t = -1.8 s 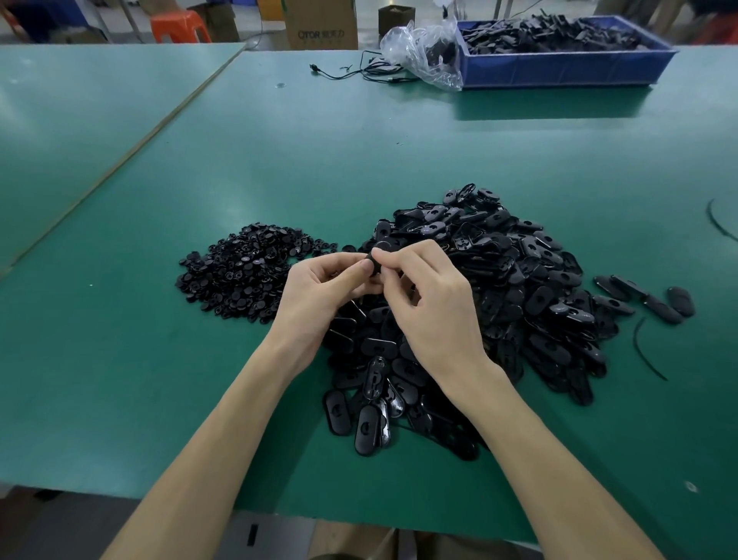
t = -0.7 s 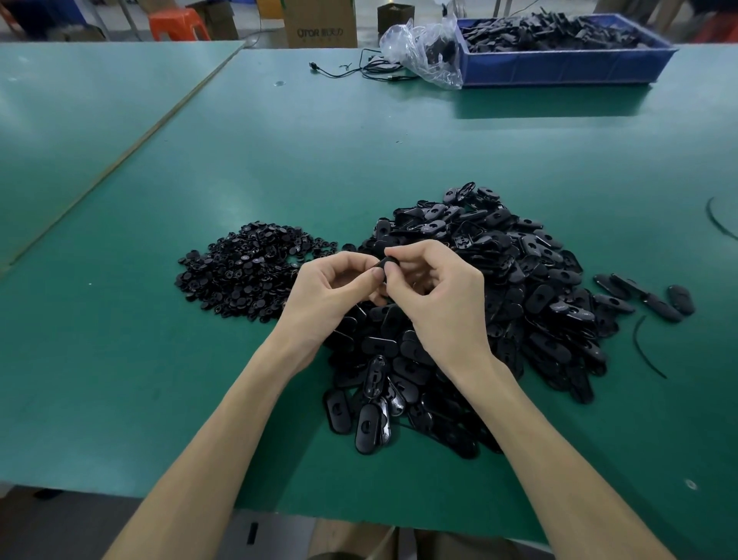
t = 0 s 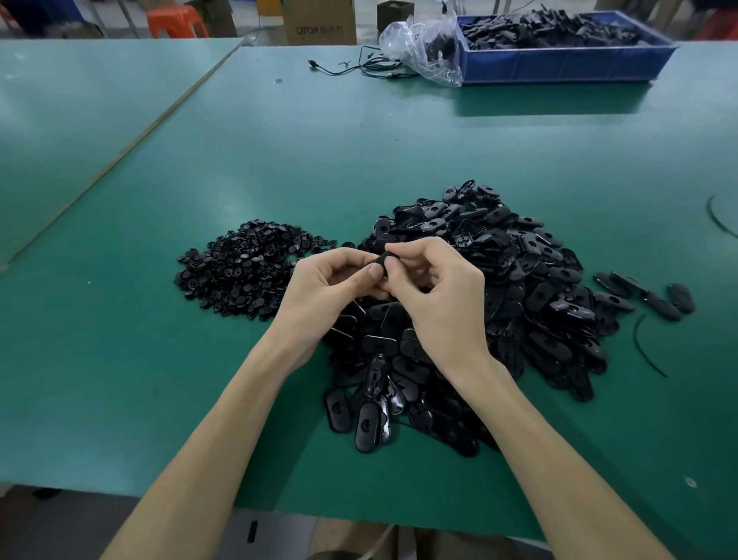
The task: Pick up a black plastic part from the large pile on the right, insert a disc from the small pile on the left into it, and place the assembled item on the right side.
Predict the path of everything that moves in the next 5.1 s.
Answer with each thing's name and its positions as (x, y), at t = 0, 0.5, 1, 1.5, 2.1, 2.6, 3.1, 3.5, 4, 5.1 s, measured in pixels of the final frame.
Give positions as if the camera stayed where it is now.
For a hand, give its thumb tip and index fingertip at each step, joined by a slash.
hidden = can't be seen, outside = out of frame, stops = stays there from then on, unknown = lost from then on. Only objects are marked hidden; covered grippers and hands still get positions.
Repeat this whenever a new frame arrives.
black oval plastic part: (384, 261) (387, 261) (460, 244) (633, 281) (621, 275) stops
black oval plastic part: hidden hidden hidden hidden hidden (426, 278) (386, 249) (381, 258) (380, 263) (381, 248)
small black disc: hidden hidden hidden hidden (292, 266) (301, 263) (299, 255) (365, 252) (374, 262) hidden
left hand: (376, 271)/(381, 269) (375, 273)/(378, 270) (317, 239)/(332, 235) (301, 260)/(300, 252) (304, 254)/(306, 254) (311, 254)/(309, 258) (310, 247)/(311, 250) (358, 260)/(363, 260) (369, 266)/(370, 260) (378, 267)/(377, 239)
right hand: (393, 263)/(391, 254) (391, 267)/(389, 251) (459, 250)/(464, 234) (620, 278)/(629, 280) (472, 261)/(481, 243) (413, 276)/(416, 261) (397, 250)/(388, 245) (388, 268)/(380, 248) (382, 268)/(382, 264) (386, 255)/(387, 259)

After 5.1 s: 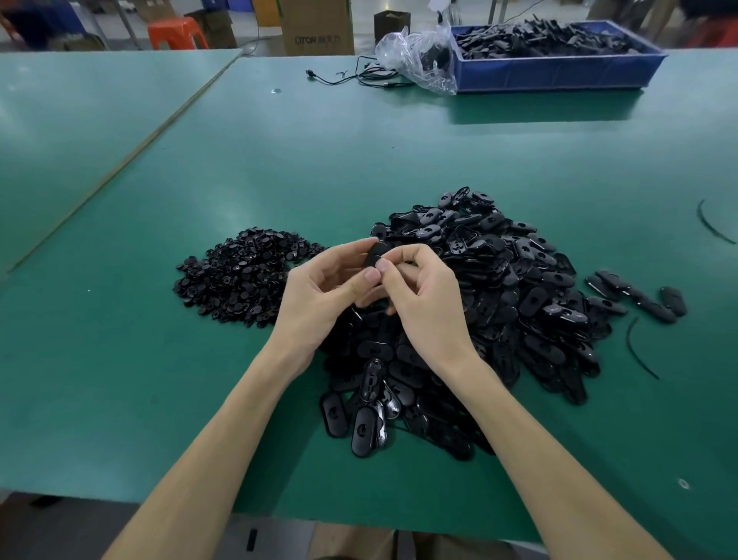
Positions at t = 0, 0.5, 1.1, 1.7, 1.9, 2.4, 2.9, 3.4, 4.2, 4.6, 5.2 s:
black oval plastic part: (377, 254) (358, 249) (372, 263) (370, 265) (366, 257) (374, 265) (372, 270) (366, 274) (373, 271) stops
left hand: (374, 273)/(373, 246) (356, 265)/(356, 242) (369, 279)/(371, 256) (367, 276)/(371, 259) (359, 268)/(362, 257) (368, 277)/(373, 264) stops
right hand: (382, 261)/(382, 265) (385, 261)/(387, 264) (378, 272)/(379, 276) (380, 274)/(380, 277) (376, 278)/(363, 261) (383, 270)/(379, 259) (382, 272)/(378, 266) (380, 272)/(376, 272) (383, 270)/(381, 266) (381, 269)/(379, 264) (381, 272)/(379, 271)

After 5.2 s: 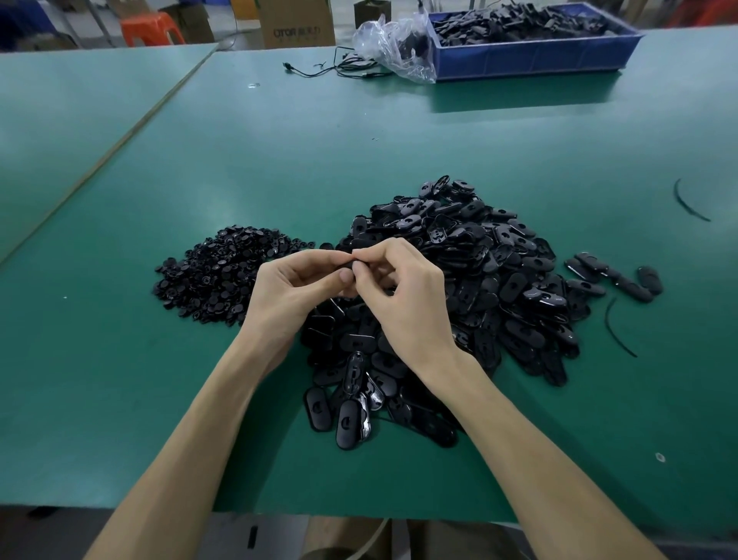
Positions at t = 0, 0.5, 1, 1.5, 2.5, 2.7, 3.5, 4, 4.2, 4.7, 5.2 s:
black oval plastic part: (351, 264) (352, 260) (449, 229) (583, 265) (620, 282) (628, 286) stops
black oval plastic part: hidden hidden hidden hidden hidden hidden hidden (386, 260) (389, 261) (383, 260) (387, 231)
small black disc: hidden hidden hidden hidden (277, 267) (271, 257) (289, 262) (318, 263) (334, 262) (342, 265) (346, 263)
left hand: (350, 276)/(352, 261) (346, 270)/(347, 256) (295, 255)/(303, 248) (277, 266)/(273, 264) (280, 260)/(280, 264) (269, 254)/(272, 257) (293, 261)/(294, 253) (321, 266)/(319, 260) (336, 268)/(329, 261) (343, 270)/(337, 264) (343, 268)/(342, 264)
right hand: (360, 264)/(358, 263) (361, 267)/(353, 250) (451, 235)/(457, 220) (585, 257)/(592, 258) (557, 255)/(563, 247) (502, 249)/(507, 237) (384, 258)/(382, 239) (382, 256)/(385, 246) (387, 258)/(383, 254) (371, 255)/(371, 249) (380, 246)/(384, 214)

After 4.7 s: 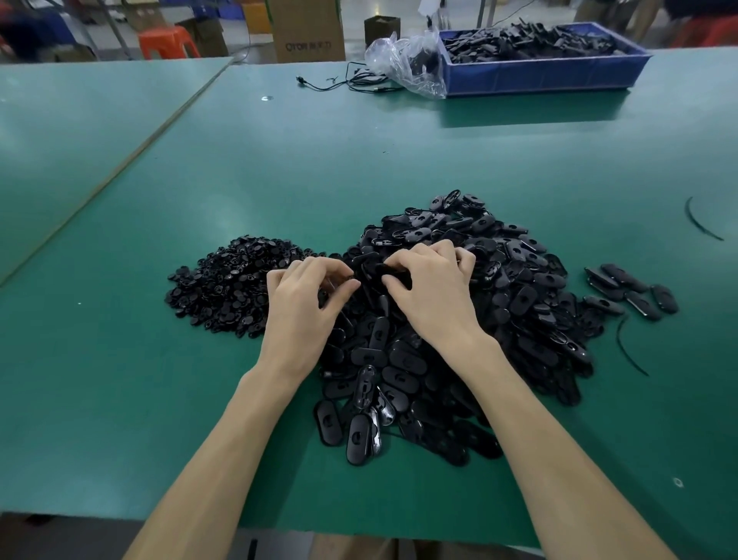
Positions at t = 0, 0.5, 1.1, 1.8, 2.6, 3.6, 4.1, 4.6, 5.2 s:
black oval plastic part: (394, 272) (400, 245) (400, 255) (383, 253) (363, 264) (362, 278) (355, 284) (362, 275) (365, 271)
left hand: (355, 282)/(349, 275) (356, 280)/(355, 276) (357, 274)/(353, 269) (358, 276)/(347, 268) (363, 276)/(341, 266) (374, 289)/(355, 276) (376, 292)/(365, 273) (353, 270)/(362, 270) (354, 275)/(355, 267)
right hand: (382, 267)/(383, 261) (392, 259)/(397, 228) (372, 268)/(392, 234) (375, 271)/(376, 228) (372, 276)/(364, 247) (357, 282)/(354, 269) (362, 279)/(362, 268) (368, 268)/(369, 258) (380, 268)/(367, 263)

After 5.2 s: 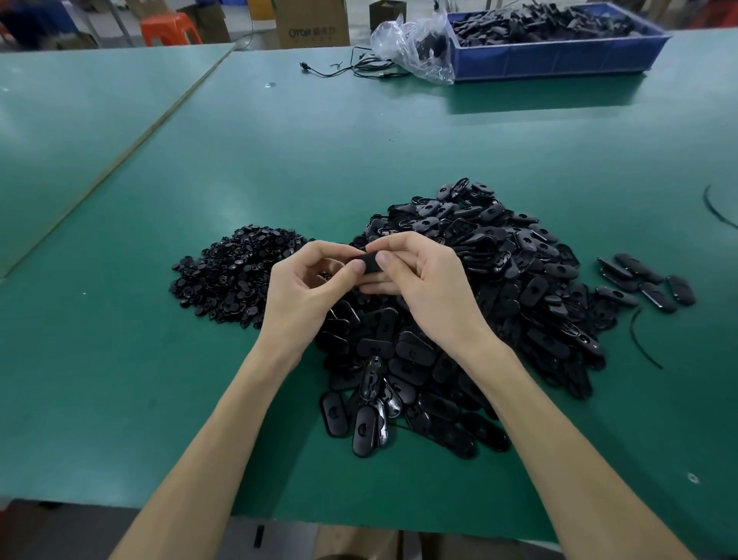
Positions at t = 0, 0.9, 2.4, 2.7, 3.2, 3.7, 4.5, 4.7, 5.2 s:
black oval plastic part: (370, 262) (369, 268) (373, 271) (370, 269) (452, 250) (634, 271) (645, 266) stops
black oval plastic part: hidden hidden hidden hidden hidden hidden hidden (440, 291) (388, 259)
small black disc: hidden hidden hidden hidden hidden hidden (307, 263) (304, 254) (341, 256)
left hand: (359, 266)/(360, 258) (360, 277)/(361, 270) (360, 279)/(363, 277) (358, 276)/(361, 273) (302, 263)/(312, 250) (306, 267)/(307, 259) (304, 260)/(308, 257) (300, 256)/(305, 251) (341, 265)/(342, 249)
right hand: (386, 259)/(372, 254) (373, 273)/(372, 259) (373, 277)/(372, 268) (371, 277)/(366, 259) (447, 261)/(451, 239) (628, 273)/(637, 267) (494, 271)/(498, 260) (423, 297)/(431, 268) (404, 255)/(397, 250)

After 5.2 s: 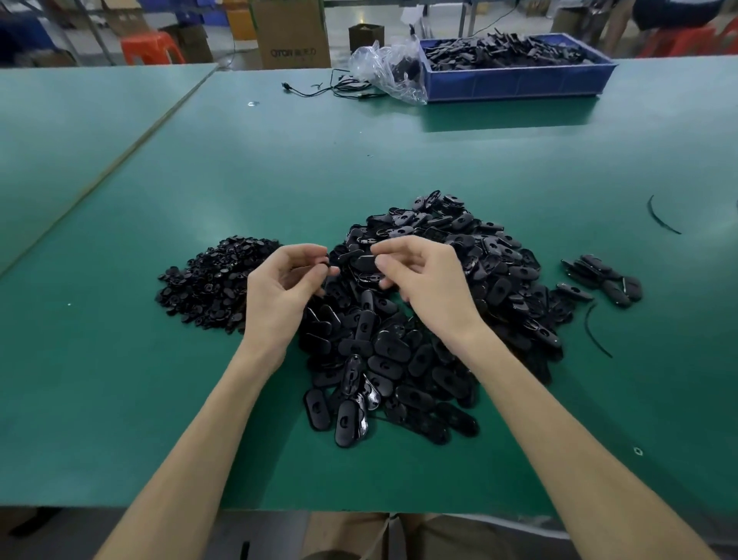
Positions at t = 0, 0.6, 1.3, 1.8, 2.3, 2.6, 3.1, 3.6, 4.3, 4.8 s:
black oval plastic part: (368, 263) (352, 264) (352, 269) (353, 272) (345, 271) (344, 270) (348, 276) (354, 276) stops
left hand: (324, 269)/(324, 254) (332, 270)/(330, 253) (337, 271)/(335, 257) (348, 281)/(342, 271) (345, 279)/(330, 263) (343, 277)/(329, 261) (352, 284)/(344, 274) (347, 282)/(349, 274) (343, 283)/(349, 279) (341, 285)/(345, 287)
right hand: (382, 259)/(375, 254) (366, 272)/(360, 257) (364, 276)/(357, 258) (360, 278)/(355, 261) (357, 281)/(350, 262) (356, 281)/(350, 264) (359, 277)/(352, 265) (360, 276)/(357, 267) (360, 277)/(357, 266) (352, 281)/(355, 271)

